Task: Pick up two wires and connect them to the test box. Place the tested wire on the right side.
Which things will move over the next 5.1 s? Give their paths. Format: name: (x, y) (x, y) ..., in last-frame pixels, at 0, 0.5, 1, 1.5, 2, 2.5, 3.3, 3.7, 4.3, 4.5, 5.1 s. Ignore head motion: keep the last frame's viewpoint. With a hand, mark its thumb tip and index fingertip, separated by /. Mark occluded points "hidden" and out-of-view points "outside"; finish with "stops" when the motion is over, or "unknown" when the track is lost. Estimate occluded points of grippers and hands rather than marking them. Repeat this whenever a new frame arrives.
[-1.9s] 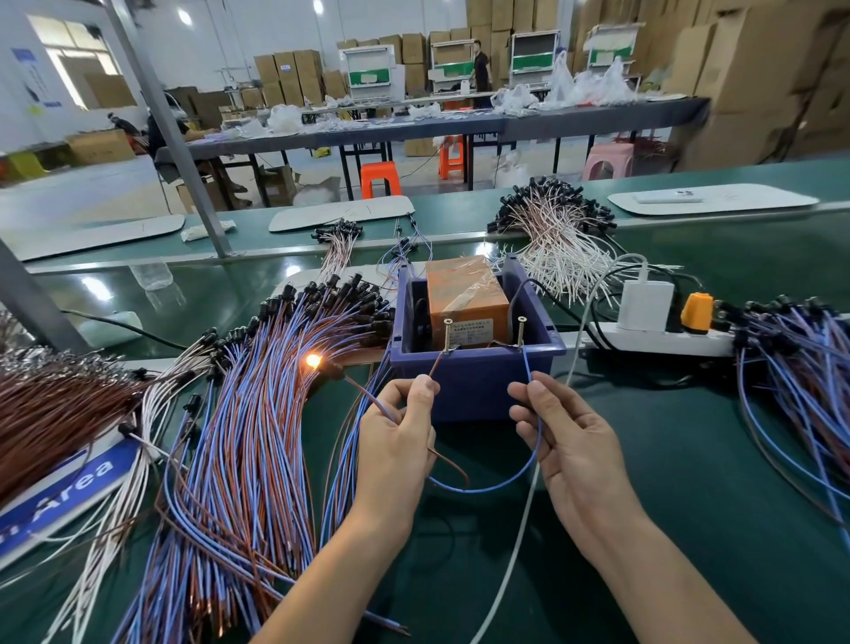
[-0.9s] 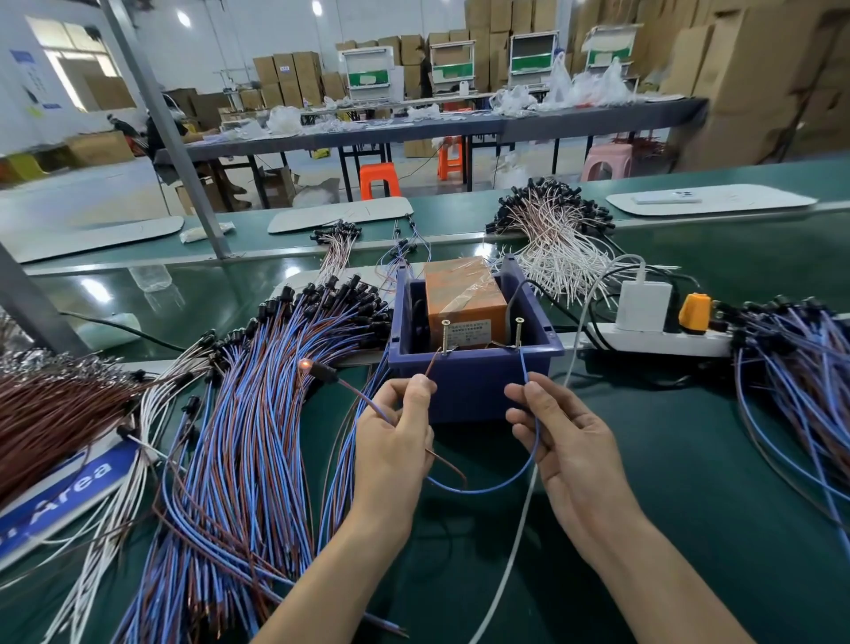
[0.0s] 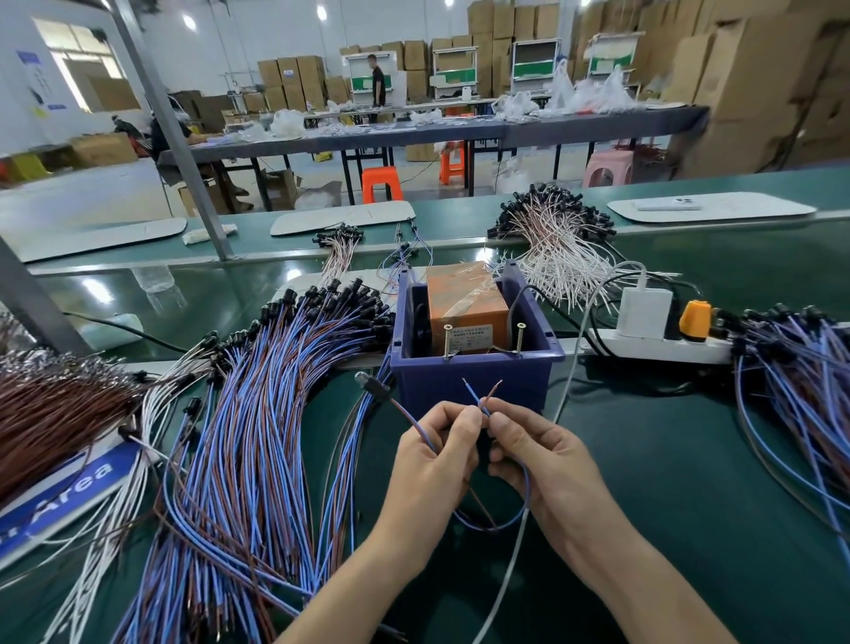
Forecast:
blue and brown wire pair with bulb socket: (475, 524) (477, 524) (480, 528) (491, 446) (626, 398) outside hidden hidden hidden hidden hidden
left hand: (478, 407)/(489, 434) (481, 414)/(494, 443) (488, 416)/(505, 443) (393, 382)/(463, 428) (512, 371)/(526, 355) (800, 327)/(793, 314) (434, 468)/(426, 494) (266, 346)/(260, 374) (280, 342)/(280, 348) (270, 345)/(272, 368) (279, 339)/(291, 347)
right hand: (492, 427)/(474, 405) (496, 424)/(476, 406) (503, 423)/(484, 409) (654, 387)/(646, 378) (813, 448)/(814, 436) outside (480, 457)/(460, 457) (454, 455)/(437, 451) (465, 457)/(444, 457) stops

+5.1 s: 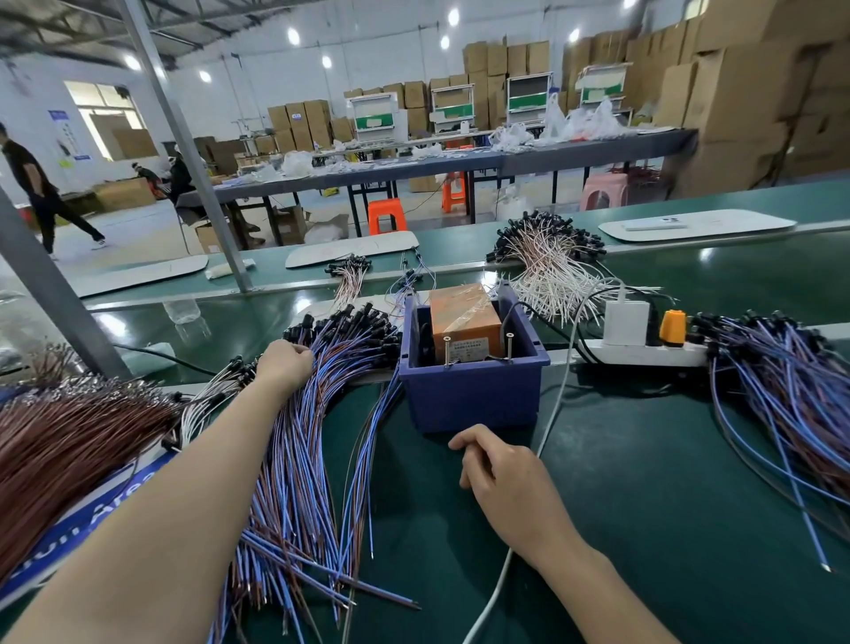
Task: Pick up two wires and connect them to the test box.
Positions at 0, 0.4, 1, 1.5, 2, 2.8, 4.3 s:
blue and brown wire pair with bulb socket: hidden (279, 393) (402, 266) (479, 448) (481, 481) (481, 499) (499, 490)
left hand: (300, 358)/(311, 364) (278, 283)/(283, 292) (304, 219)/(341, 228) (417, 393)/(437, 398) (459, 429)/(479, 419) (481, 416)/(498, 430) (467, 412)/(482, 436)
right hand: (469, 450)/(451, 450) (473, 447)/(452, 450) (446, 434)/(417, 412) (559, 390)/(534, 379) (488, 428)/(468, 434) (488, 431)/(476, 414) (532, 407)/(508, 400)

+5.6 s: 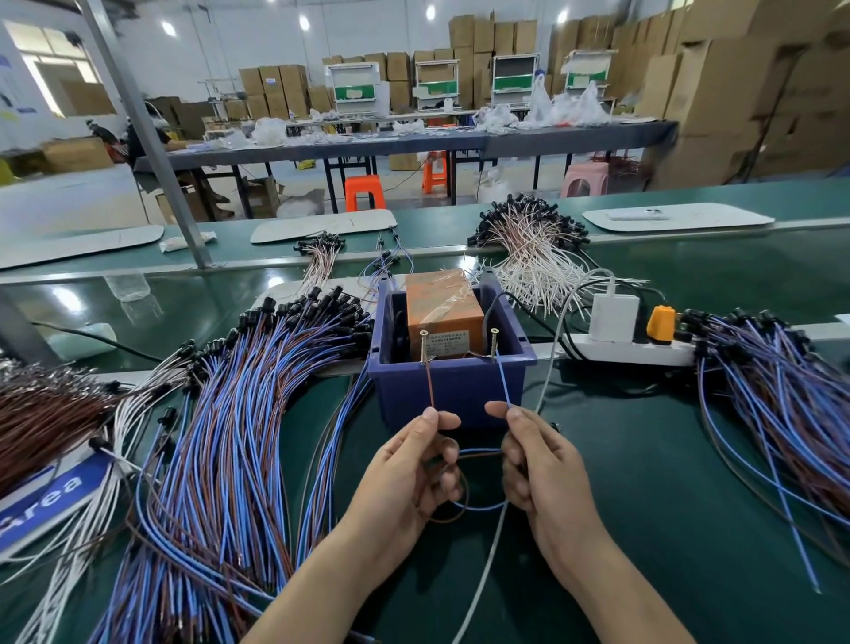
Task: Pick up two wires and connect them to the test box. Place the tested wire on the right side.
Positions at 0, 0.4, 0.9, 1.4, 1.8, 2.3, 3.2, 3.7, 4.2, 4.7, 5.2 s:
blue and brown wire pair with bulb socket: (475, 507) (475, 507) (475, 508) (476, 507) (476, 508) (476, 523) (502, 535) (536, 478) (716, 390) (818, 476) hidden
left hand: (439, 415)/(465, 426) (438, 415)/(463, 424) (437, 413)/(463, 425) (438, 412)/(464, 424) (440, 414)/(465, 426) (474, 443)/(500, 442) (455, 461)/(476, 426) (487, 435)/(511, 431) (567, 292)/(583, 307) (821, 334)/(835, 348) (549, 420)/(577, 437)
right hand: (510, 411)/(484, 406) (508, 412)/(483, 407) (508, 411)/(484, 407) (509, 410)/(485, 406) (508, 413)/(483, 408) (489, 425)/(463, 420) (574, 428)/(553, 433) (670, 432)/(625, 458) outside/(809, 462) outside (573, 430)/(546, 446)

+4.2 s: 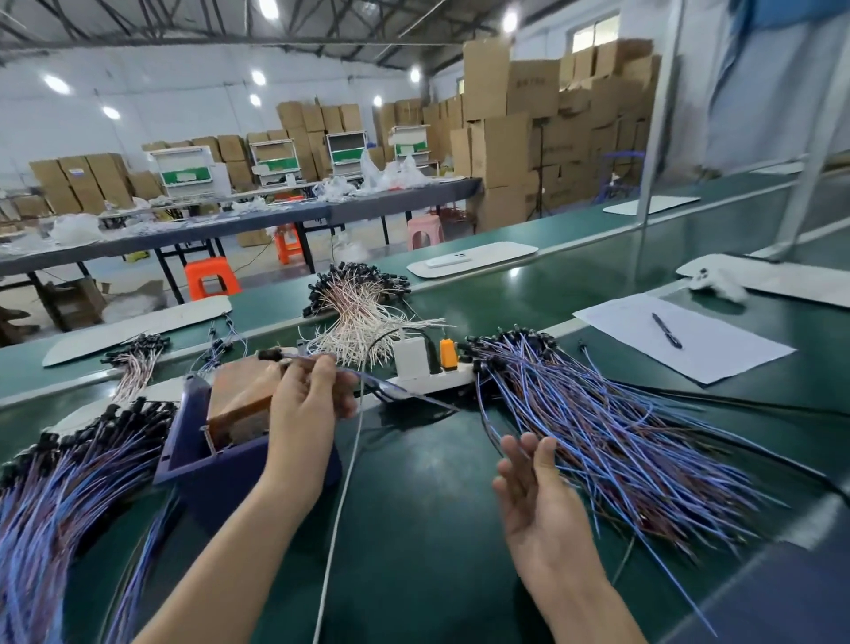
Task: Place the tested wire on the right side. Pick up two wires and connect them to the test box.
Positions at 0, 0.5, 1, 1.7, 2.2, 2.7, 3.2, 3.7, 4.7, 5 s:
blue and brown wire pair with bulb socket: (445, 405) (538, 444) hidden hidden hidden hidden hidden hidden hidden hidden
blue and brown wire pair with bulb socket: hidden hidden hidden hidden hidden hidden hidden (116, 594) (64, 482) (27, 406)
left hand: (326, 358)/(340, 367) (515, 342)/(524, 349) (342, 469)/(367, 476) (197, 539)/(205, 574) (159, 505)/(151, 505) (117, 500)/(120, 509) (169, 463)/(168, 471) (152, 467)/(162, 477) outside outside
right hand: (541, 440)/(516, 438) (581, 459)/(564, 446) (354, 473)/(332, 495) (283, 492)/(268, 519) (289, 494)/(271, 524) (292, 489)/(272, 517) (296, 489)/(280, 521) (304, 490)/(284, 516) (302, 480)/(282, 511) (161, 511)/(114, 571)

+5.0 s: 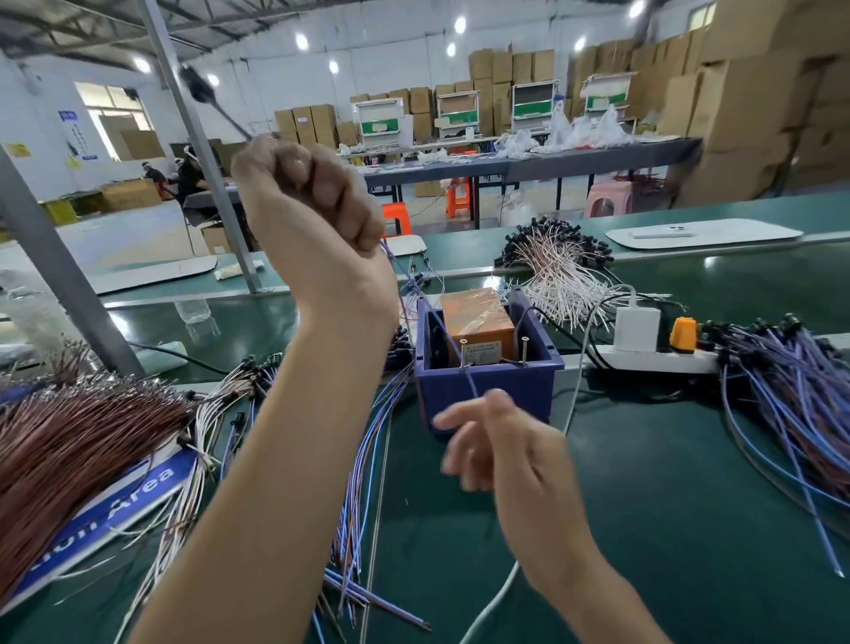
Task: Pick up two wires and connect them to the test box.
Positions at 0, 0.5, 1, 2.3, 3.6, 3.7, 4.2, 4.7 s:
blue and brown wire pair with bulb socket: (409, 283) (487, 454) (488, 504) (502, 522) (509, 519) (518, 516) (513, 515) (510, 510)
left hand: (290, 150)/(302, 181) (421, 394)/(453, 418) (455, 427)/(479, 404) (514, 438)/(522, 438) (504, 421)/(519, 415) (513, 420)/(531, 412) (506, 421)/(510, 401) (498, 414)/(504, 414)
right hand: (491, 398)/(439, 433) (550, 396)/(521, 397) (505, 418)/(487, 434) (493, 443)/(482, 446) (508, 430)/(503, 429) (517, 429)/(508, 423) (524, 425)/(513, 418) (530, 423)/(520, 418)

